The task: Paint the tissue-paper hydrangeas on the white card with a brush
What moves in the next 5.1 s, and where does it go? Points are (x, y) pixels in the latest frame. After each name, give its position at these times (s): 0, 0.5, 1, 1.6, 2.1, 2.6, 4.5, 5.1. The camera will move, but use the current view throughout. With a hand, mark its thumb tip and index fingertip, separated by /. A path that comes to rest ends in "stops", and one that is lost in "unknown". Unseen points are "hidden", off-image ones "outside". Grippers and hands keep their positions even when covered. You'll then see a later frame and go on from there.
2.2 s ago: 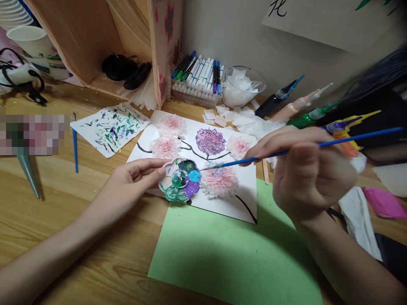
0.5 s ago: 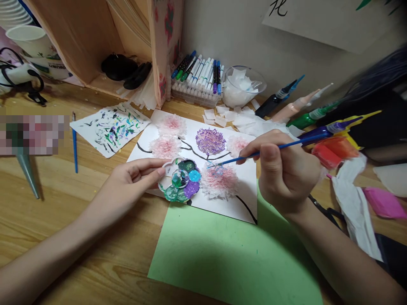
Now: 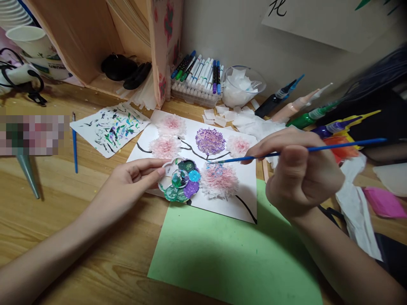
long blue paintbrush: (296, 151) (283, 153) (271, 154) (266, 153) (295, 147) hidden (299, 151) (259, 154)

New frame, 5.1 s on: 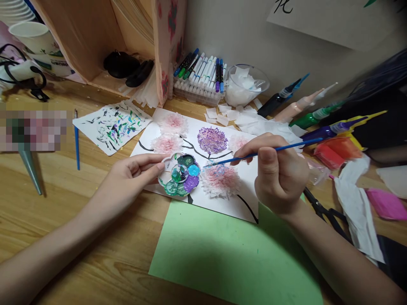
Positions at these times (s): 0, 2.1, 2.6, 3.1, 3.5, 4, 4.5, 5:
small flower-shaped paint palette: (179, 175) (171, 165) (171, 164) (173, 170) (183, 184) (183, 186) (170, 163) (188, 193)
long blue paintbrush: (263, 152) hidden hidden (345, 195) (264, 264) (256, 234) (287, 168) (285, 169)
left hand: (169, 164)/(171, 155) (166, 156)/(166, 153) (164, 156)/(165, 153) (161, 159)/(163, 150) (171, 173)/(174, 160) (173, 175)/(174, 162) (153, 154)/(156, 141) (179, 183)/(180, 169)

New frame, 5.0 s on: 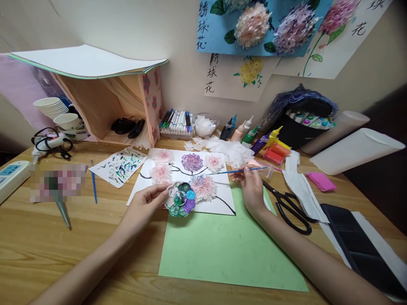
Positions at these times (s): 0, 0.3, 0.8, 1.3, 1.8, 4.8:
small flower-shaped paint palette: (180, 199) (183, 204) (182, 203) (182, 202) (182, 202) (189, 167)
left hand: (172, 190)/(173, 185) (174, 193)/(177, 188) (175, 192)/(176, 188) (174, 192)/(176, 188) (174, 192)/(175, 187) (177, 159)/(177, 160)

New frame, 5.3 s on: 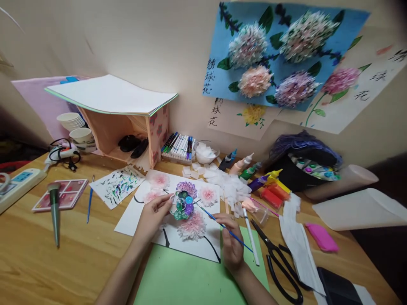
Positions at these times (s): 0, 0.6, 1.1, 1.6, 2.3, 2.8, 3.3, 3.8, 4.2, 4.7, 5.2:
small flower-shaped paint palette: (182, 205) (173, 196) (171, 196) (172, 196) (172, 196) (173, 197) (184, 204) (185, 205) (185, 205) (180, 201) (181, 202)
long blue paintbrush: (225, 227) (236, 213) (230, 212) (229, 212) (230, 212) (233, 212) (224, 220) (223, 221) (225, 221) (234, 218) (232, 218)
left hand: (175, 199)/(174, 195) (166, 195)/(163, 190) (163, 194)/(160, 190) (163, 194)/(160, 190) (164, 194)/(161, 190) (165, 194)/(162, 190) (176, 200)/(174, 195) (178, 201)/(177, 196) (178, 201)/(176, 196) (173, 198)/(171, 194) (173, 198)/(171, 194)
right hand: (224, 229)/(216, 222) (237, 212)/(231, 213) (233, 209)/(227, 212) (231, 208)/(225, 212) (232, 208)/(226, 212) (236, 209)/(231, 211) (223, 221)/(216, 216) (221, 222)/(214, 216) (223, 222)/(216, 216) (237, 217)/(231, 218) (235, 217)/(229, 219)

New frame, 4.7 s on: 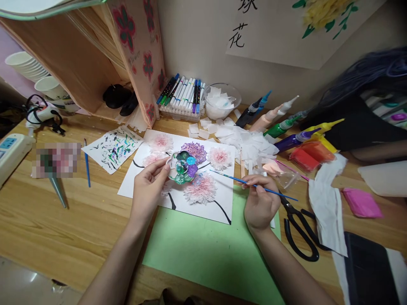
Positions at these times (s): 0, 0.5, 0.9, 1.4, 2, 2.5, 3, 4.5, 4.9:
long blue paintbrush: (252, 185) (249, 184) (246, 183) (246, 181) (247, 184) (245, 182) (243, 185) (251, 186) (251, 183)
right hand: (257, 184)/(249, 186) (252, 184)/(244, 186) (250, 182)/(243, 183) (250, 181)/(243, 180) (249, 183)/(241, 184) (248, 181)/(241, 182) (245, 183)/(236, 184) (256, 182)/(244, 186) (259, 180)/(249, 183)

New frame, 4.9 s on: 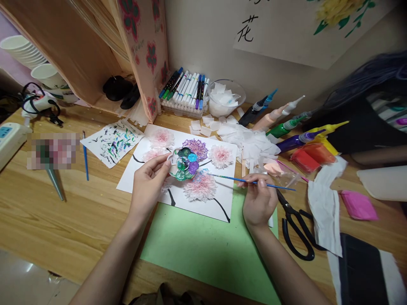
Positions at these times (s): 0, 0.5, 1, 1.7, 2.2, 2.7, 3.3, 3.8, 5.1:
long blue paintbrush: (252, 182) (254, 180) (254, 181) (252, 179) (253, 185) (241, 186) (247, 184) (248, 181) (251, 178)
right hand: (261, 179)/(250, 182) (263, 176)/(251, 179) (266, 178)/(251, 182) (263, 175)/(249, 179) (263, 186)/(250, 184) (243, 188)/(232, 182) (250, 187)/(237, 181) (254, 182)/(239, 177) (262, 174)/(245, 176)

